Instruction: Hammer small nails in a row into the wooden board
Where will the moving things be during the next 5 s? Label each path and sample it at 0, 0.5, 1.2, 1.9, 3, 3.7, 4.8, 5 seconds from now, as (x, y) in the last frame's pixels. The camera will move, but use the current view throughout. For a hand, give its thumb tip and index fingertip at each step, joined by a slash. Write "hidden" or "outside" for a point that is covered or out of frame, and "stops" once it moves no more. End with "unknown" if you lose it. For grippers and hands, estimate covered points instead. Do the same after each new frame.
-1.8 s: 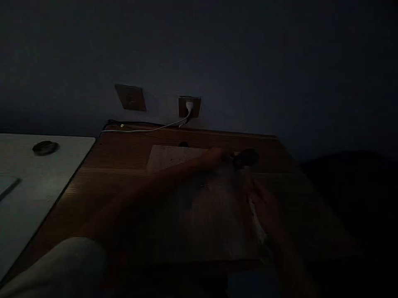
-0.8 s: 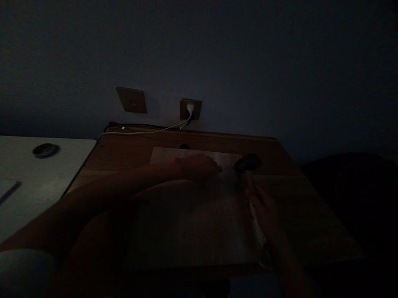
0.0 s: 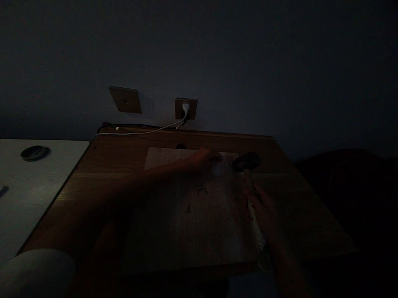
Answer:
mallet with black head and pale handle: (251, 204) (250, 204) (241, 201) (235, 198) (239, 216) (238, 216) (235, 206) (237, 214)
left hand: (215, 162)/(221, 163) (215, 162)/(220, 163) (214, 164)/(222, 159) (212, 164)/(222, 154) (205, 161)/(209, 162) (206, 164)/(209, 164) (199, 168)/(211, 166) (197, 198)/(199, 201)
right hand: (242, 187)/(244, 195) (242, 188)/(244, 196) (232, 185)/(234, 190) (226, 183)/(228, 186) (230, 202)/(230, 197) (228, 202)/(227, 200) (224, 192)/(224, 193) (227, 201)/(227, 199)

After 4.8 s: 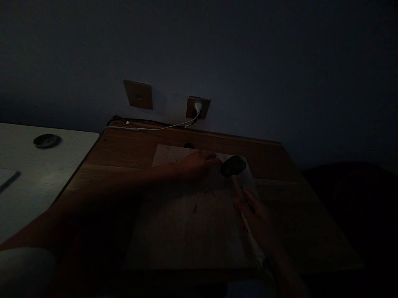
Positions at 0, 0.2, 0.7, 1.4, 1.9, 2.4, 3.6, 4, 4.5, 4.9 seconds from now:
mallet with black head and pale handle: (243, 210) (245, 218) (243, 220) (243, 220) (232, 201) (227, 199) (241, 220) (241, 221) (238, 219) (229, 204)
small metal nail: hidden hidden hidden (214, 191) (214, 191) (214, 191) (207, 174) (199, 157) stops
small metal nail: (207, 191) (209, 192) (214, 174) (210, 160) (210, 157) (207, 158) (208, 162) stops
left hand: (207, 169)/(219, 167) (204, 199)/(205, 202) (208, 177)/(213, 181) (205, 163)/(210, 164) (204, 164)/(213, 157) (205, 164)/(213, 153) (211, 182)/(215, 187) (195, 160)/(197, 163) (198, 162)/(202, 165) (195, 162)/(205, 155)
right hand: (233, 195)/(231, 196) (235, 204)/(233, 202) (234, 205)/(234, 201) (234, 205)/(233, 204) (223, 185)/(221, 184) (217, 185)/(215, 183) (232, 206)/(230, 202) (232, 207)/(231, 203) (229, 207)/(227, 203) (218, 188)/(217, 190)

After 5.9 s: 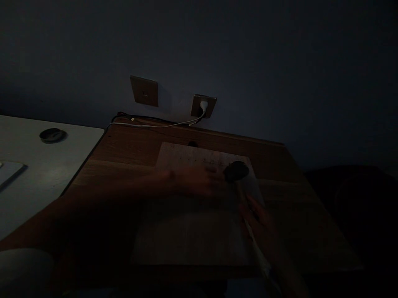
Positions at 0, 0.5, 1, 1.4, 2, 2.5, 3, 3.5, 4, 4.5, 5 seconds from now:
mallet with black head and pale handle: (246, 216) (242, 219) (235, 212) (227, 202) (217, 194) (224, 214) (225, 214) (224, 212) (218, 196) (211, 191) (224, 205)
small metal nail: (199, 207) (199, 207) (199, 207) (199, 207) (199, 207) (199, 207) (199, 207) (199, 207) (199, 207) (199, 207) (193, 184)
small metal nail: (185, 193) (185, 193) (185, 193) (185, 193) (185, 193) (187, 193) (190, 154) (190, 155) (191, 155) (190, 154) (190, 159)
small metal nail: (213, 182) (210, 173) (196, 155) (200, 155) (196, 154) (197, 160) stops
left hand: (215, 192)/(218, 196) (208, 181)/(212, 183) (191, 160)/(196, 161) (192, 160)/(199, 157) (193, 161)/(201, 150) (182, 203)/(184, 206) (185, 157)/(190, 157) (185, 159)/(188, 158) (187, 158)/(190, 158) (185, 160)/(194, 147) (189, 184)/(195, 185)
right hand: (237, 202)/(235, 199) (233, 206)/(231, 200) (227, 199)/(224, 197) (216, 187)/(214, 184) (207, 181)/(205, 176) (215, 201)/(212, 194) (216, 200)/(214, 192) (215, 200)/(213, 192) (207, 183)/(209, 188) (200, 179)/(199, 178) (212, 193)/(211, 188)

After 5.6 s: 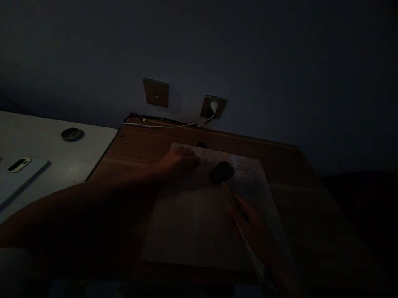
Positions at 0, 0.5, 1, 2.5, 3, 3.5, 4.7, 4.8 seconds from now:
mallet with black head and pale handle: (236, 217) (232, 210) (213, 193) (225, 204) stops
square wooden board: (215, 204) (215, 204) (215, 204) (215, 205) (269, 210) (303, 206) (209, 198) (209, 198)
small metal nail: (197, 161) (191, 157) (191, 155) (192, 159) (192, 159) (192, 159) (192, 159) hidden
left hand: (193, 166)/(198, 167) (190, 160)/(193, 160) (188, 160)/(195, 147) (162, 183)/(171, 172) (223, 222)/(225, 203) (263, 223)/(269, 207) (177, 160)/(183, 154) (180, 157)/(188, 149)
right hand: (227, 203)/(226, 195) (222, 196)/(219, 196) (201, 179)/(199, 179) (262, 235)/(258, 226) unknown

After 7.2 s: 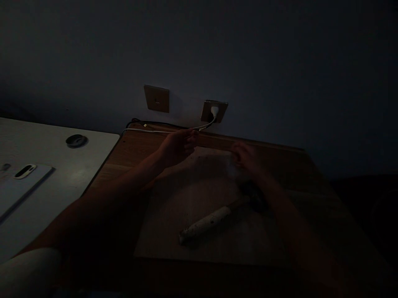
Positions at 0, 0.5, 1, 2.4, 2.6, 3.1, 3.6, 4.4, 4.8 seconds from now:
left hand: (196, 133)/(198, 136) (195, 134)/(197, 137) (194, 133)/(199, 133) (185, 150)/(192, 157) (184, 151)/(191, 158) unknown
right hand: (230, 148)/(232, 153) (214, 162)/(218, 162) (212, 143)/(218, 155) (197, 157)/(201, 157) (199, 158)/(198, 156) (181, 154)/(181, 162) (184, 156)/(181, 154) (278, 197)/(278, 187) (268, 215)/(272, 210)

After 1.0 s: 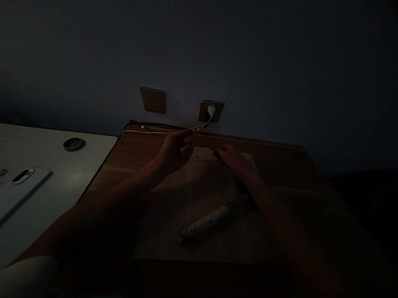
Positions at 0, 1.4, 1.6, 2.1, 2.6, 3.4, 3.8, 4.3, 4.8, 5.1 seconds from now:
square wooden board: (208, 203) (208, 203) (208, 203) (208, 203) (208, 203) (208, 203) (209, 203) (179, 200) (137, 192) (153, 195)
left hand: (191, 133)/(195, 133) (183, 150)/(189, 157) (181, 151)/(188, 158) unknown
right hand: (209, 143)/(216, 155) (194, 157)/(198, 156) (197, 157)/(195, 156) (178, 154)/(178, 162) (180, 157)/(177, 154) (275, 195)/(275, 185) (266, 213)/(270, 207) (237, 209)/(239, 203) (188, 204)/(191, 197) (208, 205)/(211, 199)

